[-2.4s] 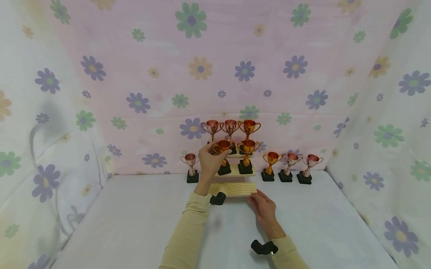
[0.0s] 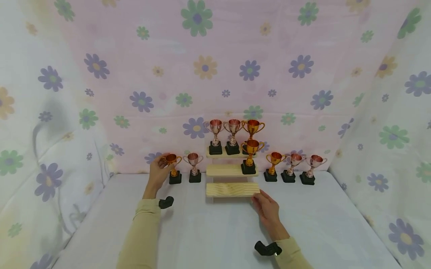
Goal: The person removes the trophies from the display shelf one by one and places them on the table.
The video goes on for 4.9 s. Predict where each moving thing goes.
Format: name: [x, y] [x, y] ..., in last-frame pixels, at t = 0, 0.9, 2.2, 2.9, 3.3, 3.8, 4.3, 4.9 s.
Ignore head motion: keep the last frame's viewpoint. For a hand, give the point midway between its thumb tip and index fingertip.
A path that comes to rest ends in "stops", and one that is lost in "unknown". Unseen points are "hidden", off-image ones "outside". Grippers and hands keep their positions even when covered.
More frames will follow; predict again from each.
small gold trophy: [250, 157] [250, 157] [250, 157] [250, 157] [251, 157] [252, 160] [238, 173] [190, 181]
left hand: [169, 159] [161, 160] [229, 172] [244, 147] [250, 144] [249, 149] [235, 164] [184, 172]

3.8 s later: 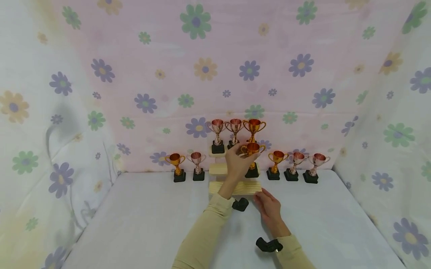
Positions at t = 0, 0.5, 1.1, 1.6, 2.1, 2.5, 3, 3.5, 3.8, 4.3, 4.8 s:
small gold trophy: [253, 159] [239, 172] [192, 179] [168, 183] [157, 172] stops
left hand: [250, 148] [235, 163] [187, 171] [163, 176] [152, 165] [152, 160] [151, 161] [146, 166] [143, 166] [149, 151] [186, 131]

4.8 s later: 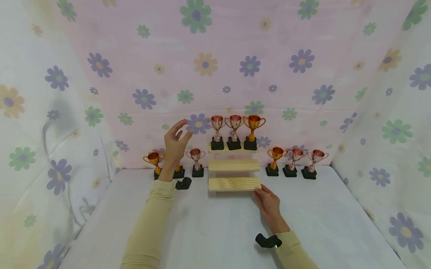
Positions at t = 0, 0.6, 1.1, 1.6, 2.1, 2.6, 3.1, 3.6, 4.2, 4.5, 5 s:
small rose-pink trophy: [217, 132] [217, 132] [217, 132] [208, 130] [203, 144] [192, 166] [194, 178] stops
left hand: [185, 127] [211, 121] [216, 122] [203, 119] [196, 134] [187, 157] [190, 169] [191, 165] [191, 166] [191, 167] [183, 163]

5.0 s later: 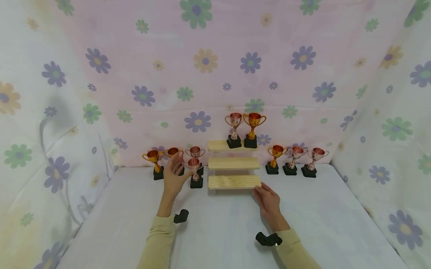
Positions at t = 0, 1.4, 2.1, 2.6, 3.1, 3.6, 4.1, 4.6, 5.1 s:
small rose-pink trophy: [234, 130] [235, 130] [233, 130] [224, 133] [218, 157] [192, 187] [172, 181] [174, 176] [175, 176]
left hand: [183, 161] [233, 118] [231, 118] [220, 122] [214, 147] [187, 179] [168, 172] [170, 166] [170, 167]

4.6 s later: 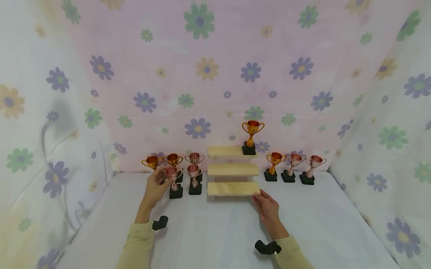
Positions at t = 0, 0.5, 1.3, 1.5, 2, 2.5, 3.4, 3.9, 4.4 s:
small gold trophy: [251, 137] [251, 137] [251, 137] [251, 137] [251, 137] [253, 138] [246, 156] [213, 191] [161, 192]
left hand: [169, 172] [169, 173] [186, 163] [211, 161] [240, 129] [251, 126] [242, 144] [207, 182] [153, 184]

